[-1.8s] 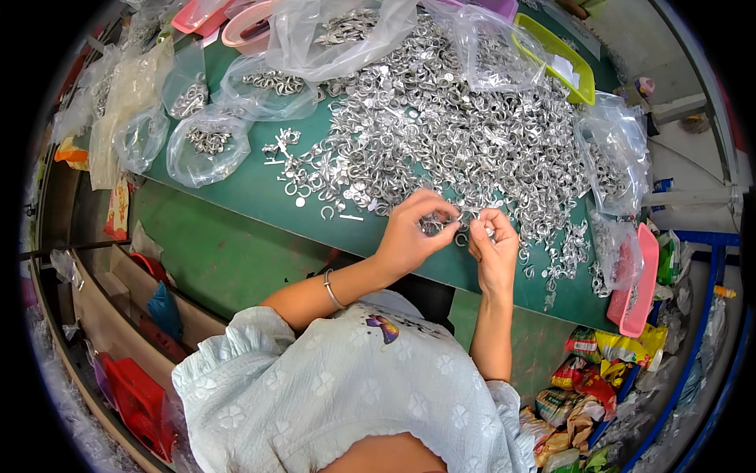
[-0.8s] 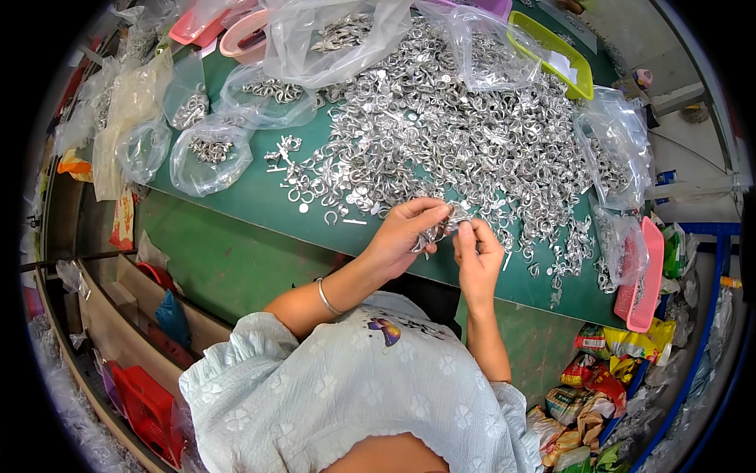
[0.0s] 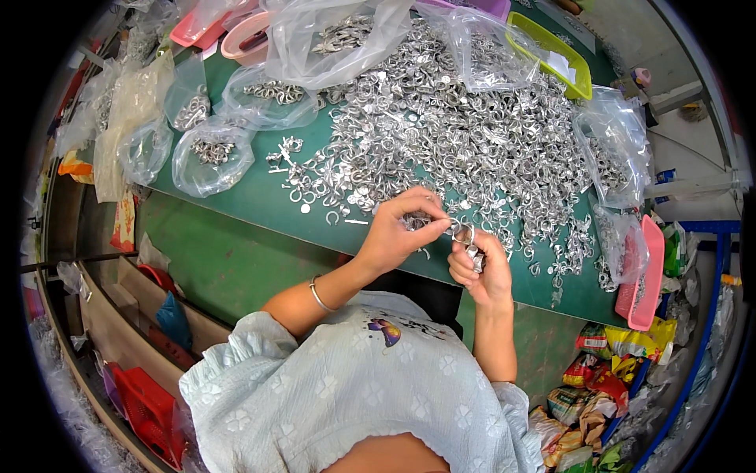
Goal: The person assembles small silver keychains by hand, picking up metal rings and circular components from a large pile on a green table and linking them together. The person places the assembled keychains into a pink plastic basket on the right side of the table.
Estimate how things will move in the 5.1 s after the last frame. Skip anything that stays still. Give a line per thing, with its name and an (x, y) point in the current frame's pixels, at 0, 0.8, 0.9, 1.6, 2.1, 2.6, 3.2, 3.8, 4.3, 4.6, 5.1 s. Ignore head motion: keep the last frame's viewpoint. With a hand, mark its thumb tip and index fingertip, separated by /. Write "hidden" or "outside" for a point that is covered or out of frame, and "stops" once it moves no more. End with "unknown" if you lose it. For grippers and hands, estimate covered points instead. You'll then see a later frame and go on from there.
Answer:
handful of silver rings: (416, 220) (415, 231) (414, 231) (411, 233) (420, 242) (416, 249) (412, 249) (413, 246) (415, 240) (418, 251) (412, 219)
small bunch of silver rings: (471, 248) (464, 262) (463, 260) (464, 250) (465, 262) (453, 263) (455, 270) (449, 266) (453, 261) (458, 260) (471, 242)
left hand: (444, 225)/(441, 221) (445, 238)/(444, 234) (445, 237)/(443, 233) (446, 243)/(445, 238) (446, 260)/(454, 238) (442, 268)/(447, 245) (436, 267)/(440, 246) (433, 252)/(439, 242) (440, 259)/(444, 237) (435, 236)/(443, 228) (417, 191)/(433, 181)
right hand: (473, 232)/(457, 245) (461, 253)/(445, 248) (461, 252)/(449, 242) (458, 251)/(449, 246) (462, 254)/(449, 256) (452, 258)/(455, 247) (435, 269)/(454, 249) (431, 266)/(447, 248) (445, 263)/(446, 256) (446, 258)/(451, 246) (477, 222)/(457, 213)

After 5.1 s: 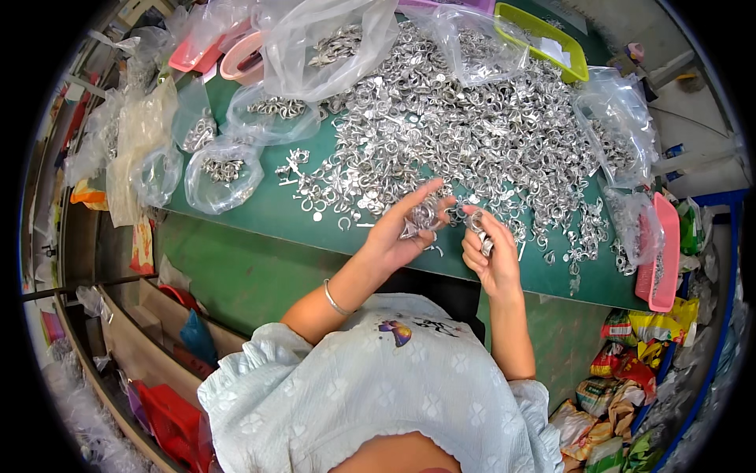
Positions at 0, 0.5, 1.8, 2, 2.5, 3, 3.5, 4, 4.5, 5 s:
handful of silver rings: (422, 218) (423, 229) (407, 264) (402, 261) (412, 232) (415, 215) (402, 211) (400, 218) (409, 212) (408, 220)
small bunch of silver rings: (482, 235) (465, 231) hidden hidden hidden (466, 208) (447, 220) (461, 219) (456, 236) (448, 230)
left hand: (423, 190)/(439, 179) (413, 198)/(445, 194) (409, 238)/(428, 238) (404, 236)/(420, 232) (415, 220)/(419, 204) (436, 213)/(432, 204) (424, 214)/(423, 206) (423, 220)/(419, 208) (424, 227)/(429, 215) (430, 238)/(430, 226)
right hand: (485, 216)/(465, 209) (456, 229)/(465, 200) (422, 169)/(419, 155) (447, 166)/(453, 160) (462, 178)/(467, 186) (447, 196)/(453, 198) (454, 200)/(442, 200) (445, 215)/(451, 200) (457, 212)/(445, 215) (445, 225)/(438, 220)

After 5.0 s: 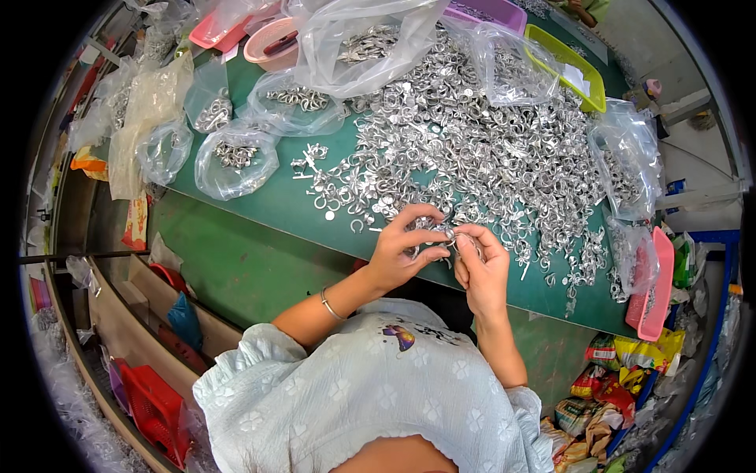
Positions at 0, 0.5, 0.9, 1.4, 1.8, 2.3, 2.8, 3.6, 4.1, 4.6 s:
handful of silver rings: (424, 231) (422, 240) (394, 206) (421, 246) (429, 253) (502, 240) (620, 182) hidden hidden hidden
small bunch of silver rings: (462, 245) (457, 244) (472, 234) (478, 229) (496, 252) (533, 298) (554, 302) (525, 261) (522, 274) (633, 275)
left hand: (443, 250)/(445, 238) (445, 258)/(449, 252) (415, 201)/(416, 186) (414, 205)/(449, 220) (425, 217)/(451, 229) (517, 215)/(526, 225) (629, 161)/(624, 161) (524, 239)/(537, 247) (527, 288)/(538, 255) (490, 260)/(507, 254)
right hand: (459, 239)/(453, 233) (465, 230)/(455, 230) (479, 217)/(466, 217) (470, 228)/(463, 214) (507, 231)/(494, 231) (545, 269)/(541, 271) (567, 283)/(564, 282) (554, 267)/(546, 240) (537, 267)/(535, 246) (640, 275)/(642, 269)

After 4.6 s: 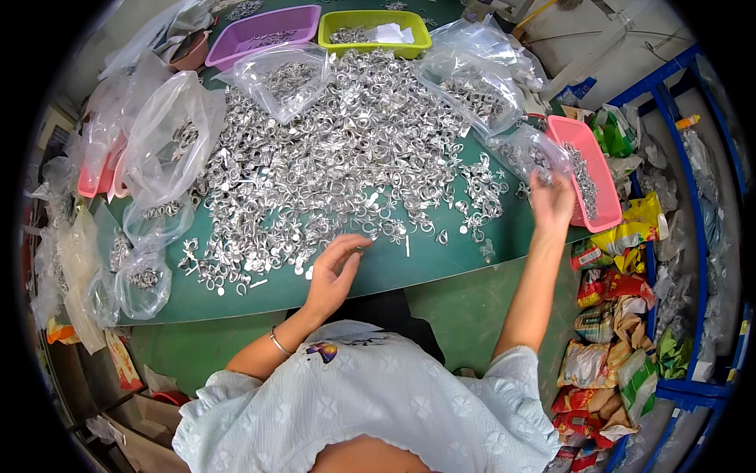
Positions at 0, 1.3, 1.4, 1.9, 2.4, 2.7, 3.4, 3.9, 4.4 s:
tangled cluster of silver rings: hidden hidden hidden hidden hidden (327, 223) (318, 252) (328, 264) (318, 268)
left hand: (359, 257)/(370, 243) (372, 268)/(386, 271) (373, 274)/(385, 272) (317, 263)/(314, 235) (285, 258)/(279, 253) (283, 260)/(276, 248) (315, 260)/(314, 251) (315, 267)/(321, 274) (307, 266)/(312, 278)
right hand: (551, 173)/(551, 165) (391, 228)/(393, 218) (379, 218)/(379, 205) (342, 246)/(334, 221) (350, 225)/(346, 214) (333, 231)/(335, 219) (326, 259)/(317, 244) (330, 242)/(330, 264) (320, 267)/(318, 265)

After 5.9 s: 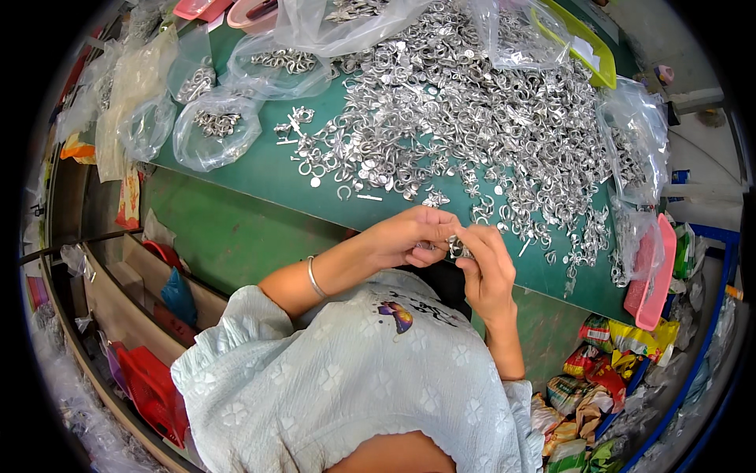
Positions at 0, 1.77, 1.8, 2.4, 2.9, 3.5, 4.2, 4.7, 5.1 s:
tangled cluster of silver rings: (456, 246) (458, 247) (458, 247) (468, 240) (467, 235) (480, 215) hidden hidden hidden
handful of silver ring parts: hidden hidden hidden hidden hidden hidden (383, 236) (339, 203) (304, 176)
left hand: (455, 222)/(447, 238) (454, 210)/(444, 239) (455, 211)/(445, 239) (452, 220)/(446, 242) (448, 221)/(448, 239) (408, 189)/(408, 187) (392, 209)/(411, 228) (332, 187)/(331, 173) (310, 170)/(313, 155)
right hand: (455, 252)/(461, 226) (459, 249)/(468, 232) (460, 250)/(468, 232) (466, 248)/(471, 225) (475, 238)/(465, 219) (489, 216)/(481, 199) (422, 195)/(422, 179) (403, 159)/(399, 138) (347, 124)/(335, 114)

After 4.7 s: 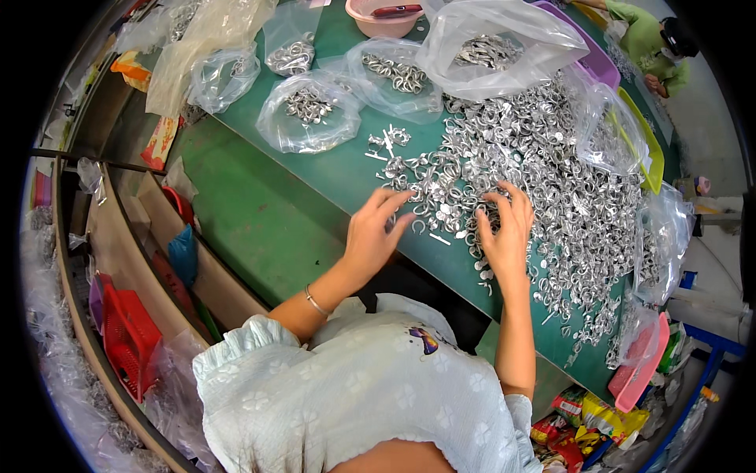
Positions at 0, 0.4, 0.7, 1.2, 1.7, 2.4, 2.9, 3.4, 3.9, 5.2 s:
handful of silver ring parts: (412, 233) (388, 196) (369, 215) (382, 199) (395, 184) (460, 204) (469, 205) (473, 213) (476, 220) (481, 218)
left hand: (409, 216)/(413, 202) (396, 193)/(402, 180) (364, 191)/(380, 192) (374, 152)/(375, 135) (398, 166)/(413, 154) (481, 215)/(473, 196) (483, 215)/(487, 199) (483, 221)/(491, 199) (490, 235)/(491, 210) (480, 229)/(493, 206)
right hand: (479, 212)/(484, 193) (443, 163)/(437, 149) (418, 136)/(421, 134) (410, 165)/(407, 158) (482, 167)/(482, 169) (502, 200)/(496, 185) (488, 217)/(500, 196) (506, 215)/(500, 209) (499, 223)/(499, 221) (490, 235)/(499, 235)

